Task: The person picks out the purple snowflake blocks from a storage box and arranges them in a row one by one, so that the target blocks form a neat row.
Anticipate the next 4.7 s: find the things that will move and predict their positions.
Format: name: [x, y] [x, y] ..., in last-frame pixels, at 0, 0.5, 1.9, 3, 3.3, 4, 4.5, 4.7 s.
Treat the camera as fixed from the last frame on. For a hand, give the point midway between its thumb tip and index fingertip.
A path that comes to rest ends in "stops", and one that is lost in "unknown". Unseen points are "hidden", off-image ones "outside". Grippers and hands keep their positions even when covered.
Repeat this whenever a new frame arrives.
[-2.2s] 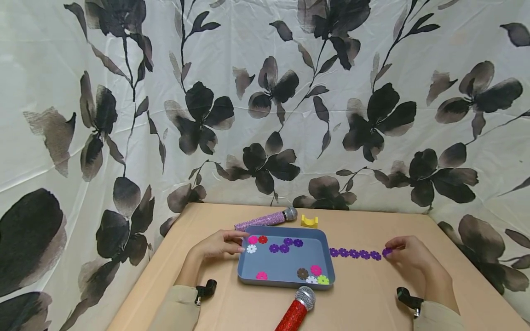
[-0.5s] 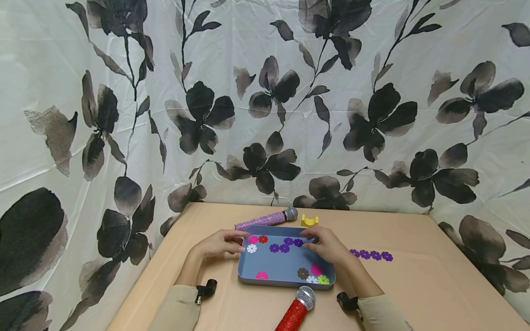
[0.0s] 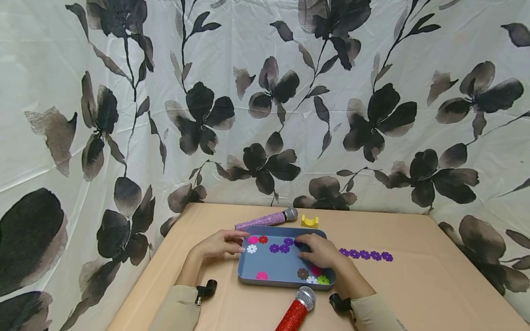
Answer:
purple snowflake block: [298, 243] [302, 250] [324, 236] [390, 247] [399, 254] [399, 256] stops
right hand: [296, 249] [299, 253] [325, 236] [391, 249] [400, 256] [358, 224] [299, 239] [292, 244]

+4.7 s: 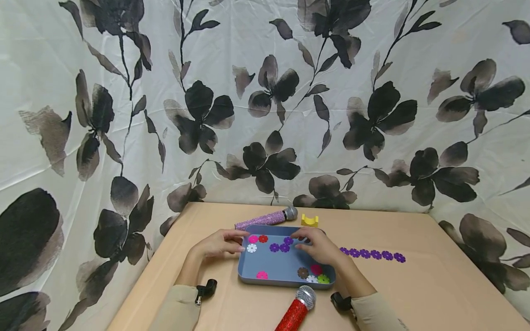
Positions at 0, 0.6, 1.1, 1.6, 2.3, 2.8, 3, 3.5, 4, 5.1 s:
purple snowflake block: [284, 247] [286, 248] [292, 253] [298, 258] [313, 237] [334, 231] [342, 229] [374, 226] [399, 238] [410, 257]
right hand: [292, 244] [286, 253] [290, 257] [295, 259] [310, 238] [331, 234] [339, 231] [374, 227] [399, 239] [410, 258]

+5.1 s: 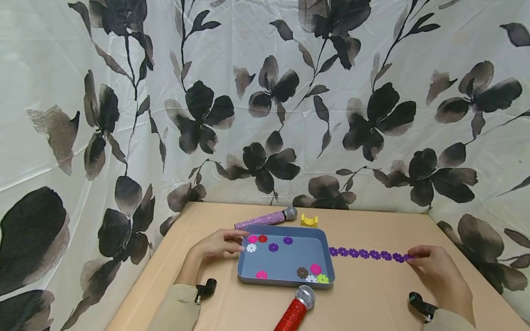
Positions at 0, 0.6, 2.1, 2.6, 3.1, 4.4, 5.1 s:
purple snowflake block: [287, 240] [287, 240] [287, 240] [287, 240] [292, 244] [305, 249] [325, 236]
right hand: [409, 258] [379, 221] [299, 235] [287, 243] [290, 249] [304, 252] [323, 237]

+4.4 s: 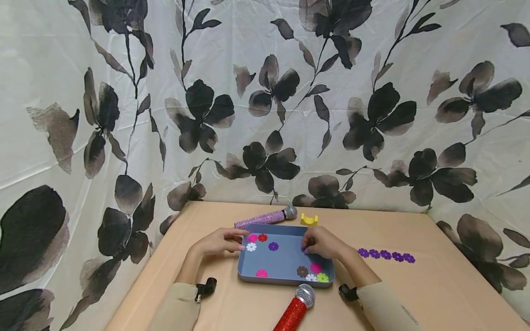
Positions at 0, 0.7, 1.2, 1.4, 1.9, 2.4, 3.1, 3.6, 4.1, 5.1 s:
purple snowflake block: [305, 248] [325, 235] [349, 233] [357, 232] [385, 233] [411, 246] [419, 257] stops
right hand: [304, 251] [323, 237] [349, 235] [357, 235] [385, 235] [412, 248] [424, 254] [384, 224] [340, 225] [276, 240]

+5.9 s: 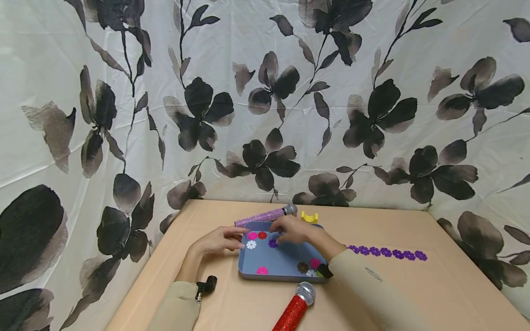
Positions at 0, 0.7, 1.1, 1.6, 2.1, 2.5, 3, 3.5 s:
purple snowflake block: [273, 243] [272, 244] [276, 243] [293, 233] [330, 219] [361, 219] [402, 230] [426, 247]
right hand: [271, 239] [270, 247] [275, 245] [291, 234] [329, 220] [362, 220] [403, 230] [426, 246]

